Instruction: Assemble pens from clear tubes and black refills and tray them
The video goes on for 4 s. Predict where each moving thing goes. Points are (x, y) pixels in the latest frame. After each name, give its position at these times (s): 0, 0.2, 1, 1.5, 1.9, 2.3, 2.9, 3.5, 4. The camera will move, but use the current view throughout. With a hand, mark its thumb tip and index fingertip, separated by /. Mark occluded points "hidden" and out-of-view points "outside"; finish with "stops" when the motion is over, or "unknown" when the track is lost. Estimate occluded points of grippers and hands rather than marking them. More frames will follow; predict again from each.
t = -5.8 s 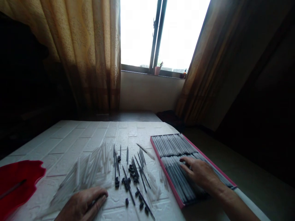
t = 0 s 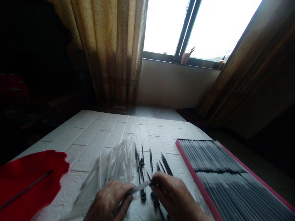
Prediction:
clear pen tube: (137, 189) (137, 189) (138, 191) (139, 192) (139, 193) (140, 196) (140, 193) stops
small black pen cap: (152, 182) (153, 183) (152, 184) (151, 188) stops
right hand: (154, 186)/(152, 188) (156, 184)/(151, 180) (154, 186)/(149, 186) (155, 189)/(147, 188) (153, 190)/(147, 189) (153, 185)/(158, 203) (153, 190)/(154, 193) stops

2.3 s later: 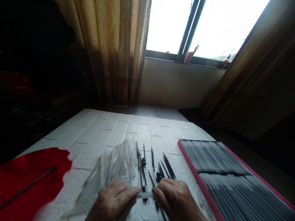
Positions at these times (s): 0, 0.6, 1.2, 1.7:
right hand: (155, 185)/(160, 203) (155, 190)/(156, 194) (157, 191)/(155, 192) (156, 188)/(156, 193)

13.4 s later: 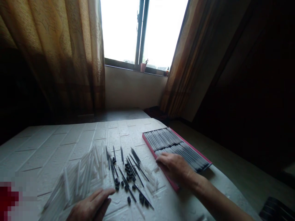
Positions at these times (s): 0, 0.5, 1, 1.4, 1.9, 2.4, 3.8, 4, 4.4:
clear pen tube: hidden hidden hidden hidden hidden (107, 176) (118, 161) (117, 162) (117, 163)
pile of clear tubes: (81, 176) (81, 176) (81, 176) (81, 176) (81, 176) (81, 176) (79, 187) (84, 182) (86, 184)
right hand: (160, 163)/(159, 166) (155, 189)/(149, 188) (151, 185)/(144, 183) (150, 181)/(143, 179) (135, 177)/(131, 181) (122, 169)/(116, 167) (127, 165)/(124, 167) stops

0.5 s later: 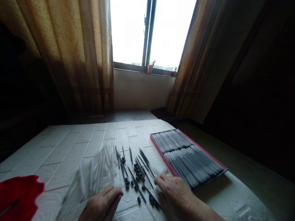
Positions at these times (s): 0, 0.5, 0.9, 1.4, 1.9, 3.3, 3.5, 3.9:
clear pen tube: hidden hidden hidden hidden (117, 174) (127, 160) (126, 161) (127, 162)
pile of clear tubes: (92, 176) (92, 176) (92, 176) (92, 176) (92, 176) (93, 182) (98, 178) (99, 180)
left hand: (120, 198)/(124, 197) (117, 195)/(121, 191) (99, 173)/(102, 170) (100, 184)/(100, 174) (100, 181)/(103, 179) (75, 172)/(71, 166) (81, 176)/(78, 168) (79, 182)/(79, 173)
right hand: (165, 191)/(158, 189) (161, 187)/(153, 183) (160, 182)/(152, 180) (145, 177)/(140, 181) (132, 169)/(126, 166) (136, 165)/(133, 166) stops

